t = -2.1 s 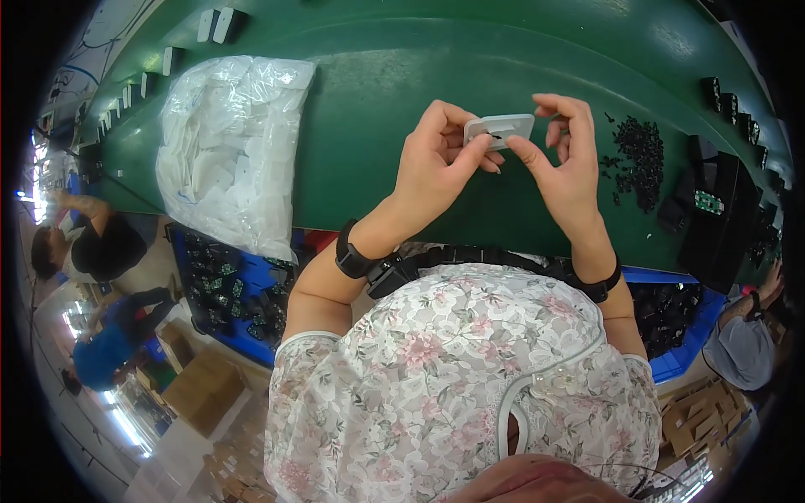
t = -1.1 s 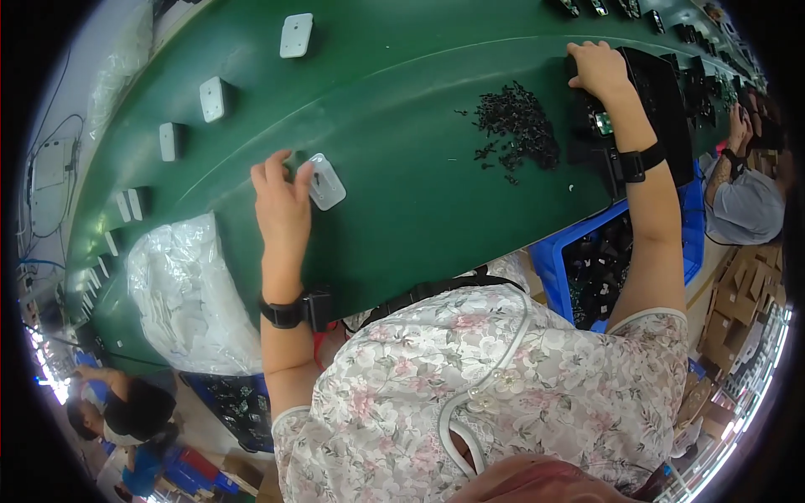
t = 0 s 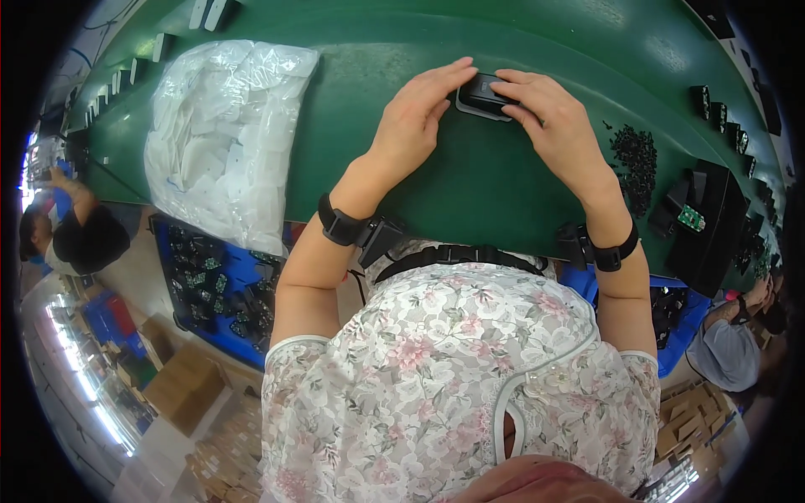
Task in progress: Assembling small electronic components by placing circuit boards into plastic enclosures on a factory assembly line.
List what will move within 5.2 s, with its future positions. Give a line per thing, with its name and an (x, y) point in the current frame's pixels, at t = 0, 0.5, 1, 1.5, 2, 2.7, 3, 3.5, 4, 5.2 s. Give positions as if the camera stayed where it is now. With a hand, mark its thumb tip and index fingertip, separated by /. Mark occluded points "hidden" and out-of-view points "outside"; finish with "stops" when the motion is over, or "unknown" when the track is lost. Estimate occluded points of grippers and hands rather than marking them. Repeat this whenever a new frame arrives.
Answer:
white plastic cover: (482, 111) (480, 76) (478, 44) outside outside stops
black housing with circuit board: (485, 94) (483, 95) (486, 26) hidden hidden hidden hidden hidden hidden hidden
small black button: hidden hidden hidden hidden hidden hidden (578, 106) (574, 111) (576, 114) (527, 136)
left hand: (443, 103)/(473, 73) (429, 112)/(474, 89) (466, 55)/(450, 29) outside (413, 95)/(386, 81) (210, 150)/(195, 138) (201, 143)/(198, 140) (224, 132)/(206, 120) (211, 156)/(202, 140) (513, 142)/(519, 135)
right hand: (513, 107)/(499, 83) (508, 117)/(491, 94) (535, 66)/(527, 44) (650, 126)/(655, 115) (602, 123)/(604, 118) (593, 107)/(593, 107) (584, 107)/(581, 102) (579, 111)/(578, 108) (585, 115)/(588, 111) (533, 142)/(530, 140)

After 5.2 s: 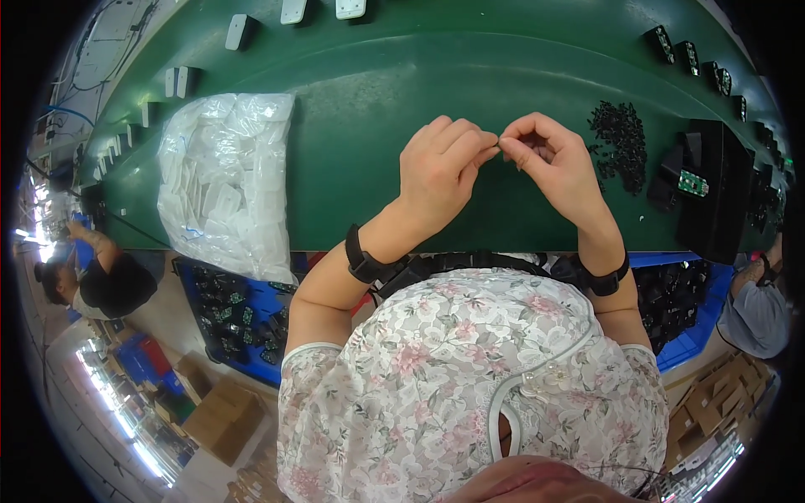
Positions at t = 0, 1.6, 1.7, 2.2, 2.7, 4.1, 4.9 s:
white plastic cover: hidden (474, 116) (475, 116) (476, 123) (482, 138) (468, 115) (466, 90)
black housing with circuit board: hidden hidden hidden hidden hidden (541, 73) (458, 118)
small black button: (499, 140) (466, 129) (466, 130) (471, 133) hidden (472, 114) hidden
left hand: (486, 149)/(490, 140) (459, 139)/(459, 120) (460, 139)/(459, 121) (463, 136)/(462, 126) (466, 143)/(468, 130) (453, 131)/(470, 93) (427, 136)/(454, 104)
right hand: (506, 144)/(504, 142) (482, 132)/(491, 131) (482, 132)/(492, 131) (478, 138)/(489, 135) (483, 146)/(493, 132) (543, 85)/(544, 54) (480, 128)/(462, 102)

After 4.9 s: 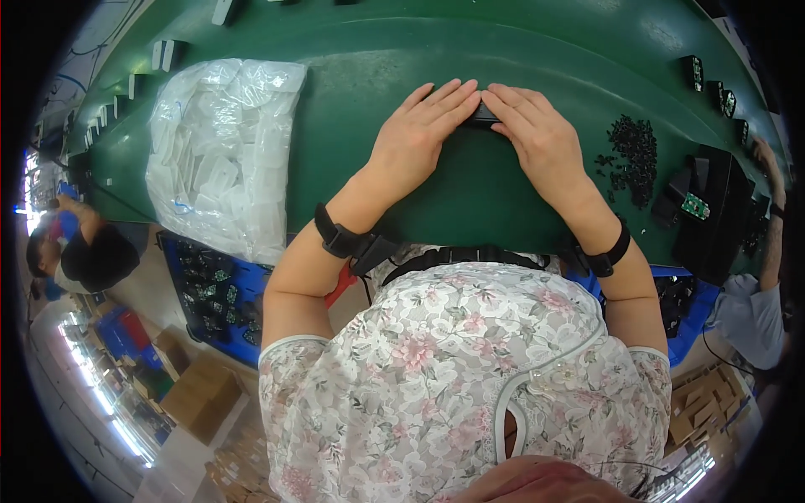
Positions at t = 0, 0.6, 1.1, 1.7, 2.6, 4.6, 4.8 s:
white plastic cover: (494, 84) (493, 66) outside outside stops
black housing with circuit board: (482, 111) (495, 52) hidden hidden hidden hidden hidden
left hand: (446, 124)/(479, 96) (477, 68)/(473, 40) outside (232, 302)/(230, 320) (290, 300)/(267, 319) (249, 273)/(247, 275) (248, 279)/(246, 273)
right hand: (502, 124)/(489, 95) (537, 64)/(534, 43) (630, 96)/(621, 78) (257, 234)/(246, 226) (296, 248)/(260, 226) (254, 264)/(247, 242) (247, 266)/(246, 244)

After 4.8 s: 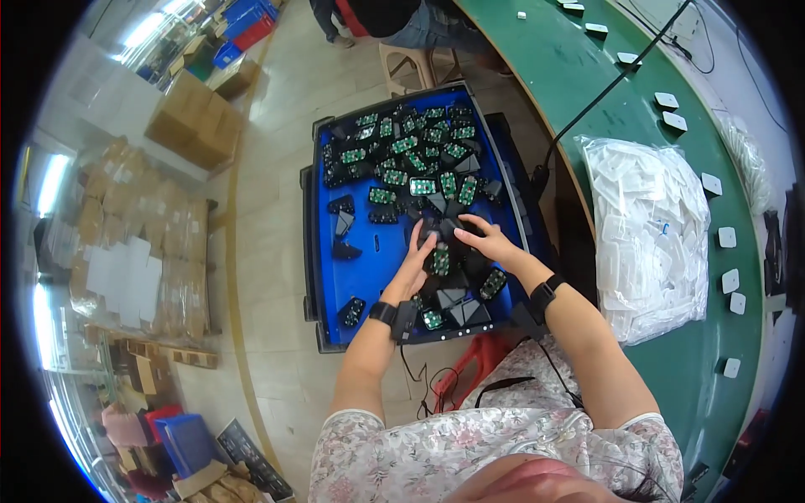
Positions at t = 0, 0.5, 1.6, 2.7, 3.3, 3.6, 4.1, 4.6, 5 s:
bunch of black housings: (447, 245) (439, 216) (577, 146) (678, 500) (670, 487) (667, 494) stops
black housing with circuit board: hidden hidden hidden (695, 454) (695, 454) (692, 453) (700, 452) outside outside
black housing with circuit board: hidden hidden hidden hidden hidden hidden (689, 481) (691, 473) (698, 467)
left hand: (437, 234)/(425, 217) (434, 218)/(422, 213) (563, 139)/(533, 123) (674, 481)/(688, 465) (646, 488)/(688, 464) (649, 492)/(691, 466) (668, 461)/(685, 451) (675, 453)/(691, 435) (682, 435)/(701, 421)
right hand: (455, 232)/(462, 215) (443, 231)/(452, 197) (598, 214)/(630, 153) (672, 489)/(684, 492) (669, 491)/(682, 489) (685, 456)/(698, 450) (690, 463)/(702, 457) outside outside

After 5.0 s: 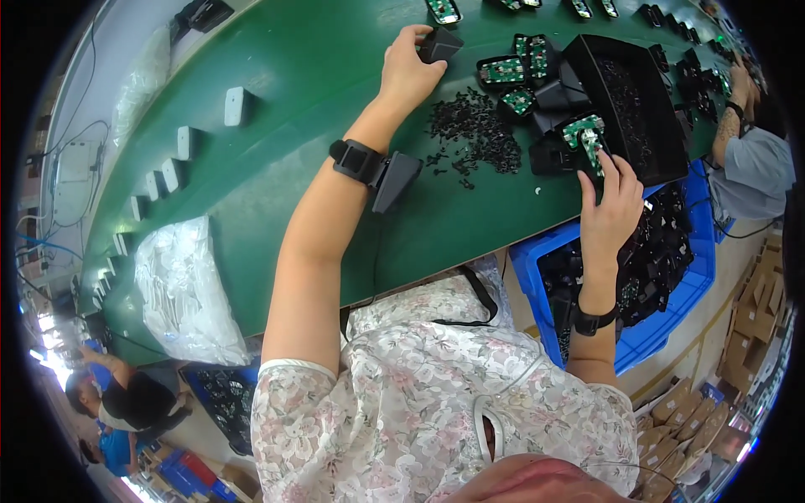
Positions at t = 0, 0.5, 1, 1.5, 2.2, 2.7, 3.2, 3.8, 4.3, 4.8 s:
black housing with circuit board: (594, 152) (655, 156) stops
black housing with circuit board: (439, 47) (356, 150) (432, 165) stops
white plastic cover: hidden hidden hidden hidden (248, 266) (254, 285) (313, 237) (331, 236) (338, 232) (334, 245)
small black button: hidden hidden hidden hidden hidden (343, 200) (339, 228) (353, 243) (346, 236) (342, 245)
left hand: (446, 62)/(423, 31) (351, 137)/(360, 124) (321, 188)/(313, 177) (180, 303)/(169, 294) (248, 274)/(228, 266) (263, 289)/(248, 274) (332, 249)/(328, 232) (350, 249)/(347, 243) (347, 249)/(327, 217) (337, 251)/(327, 235)
right hand: (585, 172)/(605, 151) (516, 156)/(525, 123) (477, 113)/(479, 107) (521, 94)/(522, 88) (374, 147)/(365, 142) (348, 201)/(340, 186) (343, 227)/(328, 211) (363, 240)/(361, 230) (361, 231)/(367, 227) (362, 227)/(372, 214)

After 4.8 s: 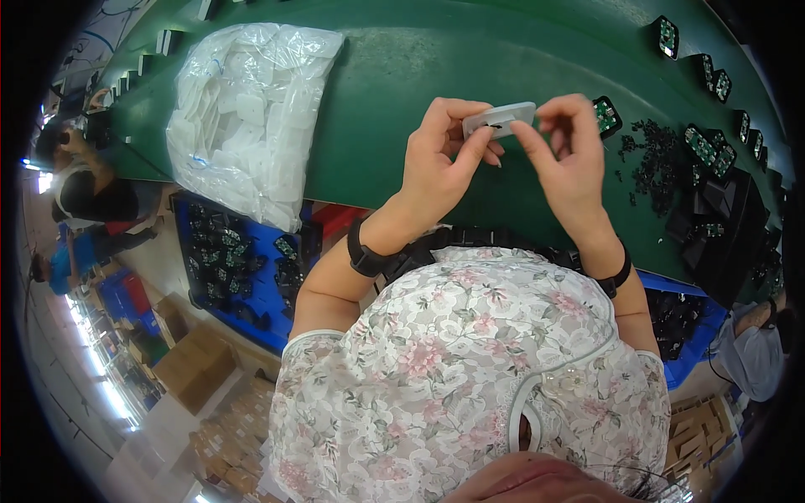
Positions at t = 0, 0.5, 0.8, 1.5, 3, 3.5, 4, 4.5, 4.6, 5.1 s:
black housing with circuit board: (602, 118) (602, 118) (585, 122) (577, 73) (484, 81) hidden hidden hidden hidden hidden
white plastic cover: (499, 121) (512, 140) (461, 95) (484, 83) hidden hidden outside stops
small black button: (493, 126) (498, 137) (451, 89) (488, 86) hidden hidden hidden hidden hidden hidden
left hand: (486, 127)/(483, 109) (492, 141)/(498, 121) (429, 76)/(437, 71) (471, 101)/(483, 67) (456, 105)/(476, 69) outside outside (257, 103)/(246, 101) (256, 102)/(249, 100) (266, 100)/(244, 90)
right hand: (522, 123)/(537, 119) (513, 142)/(529, 132) (580, 148)/(573, 100) (578, 88)/(586, 60) (499, 93)/(487, 63) (649, 101)/(654, 86) (643, 136)/(646, 126) (652, 127)/(657, 128) (656, 127)/(660, 127) (618, 104)/(619, 102)

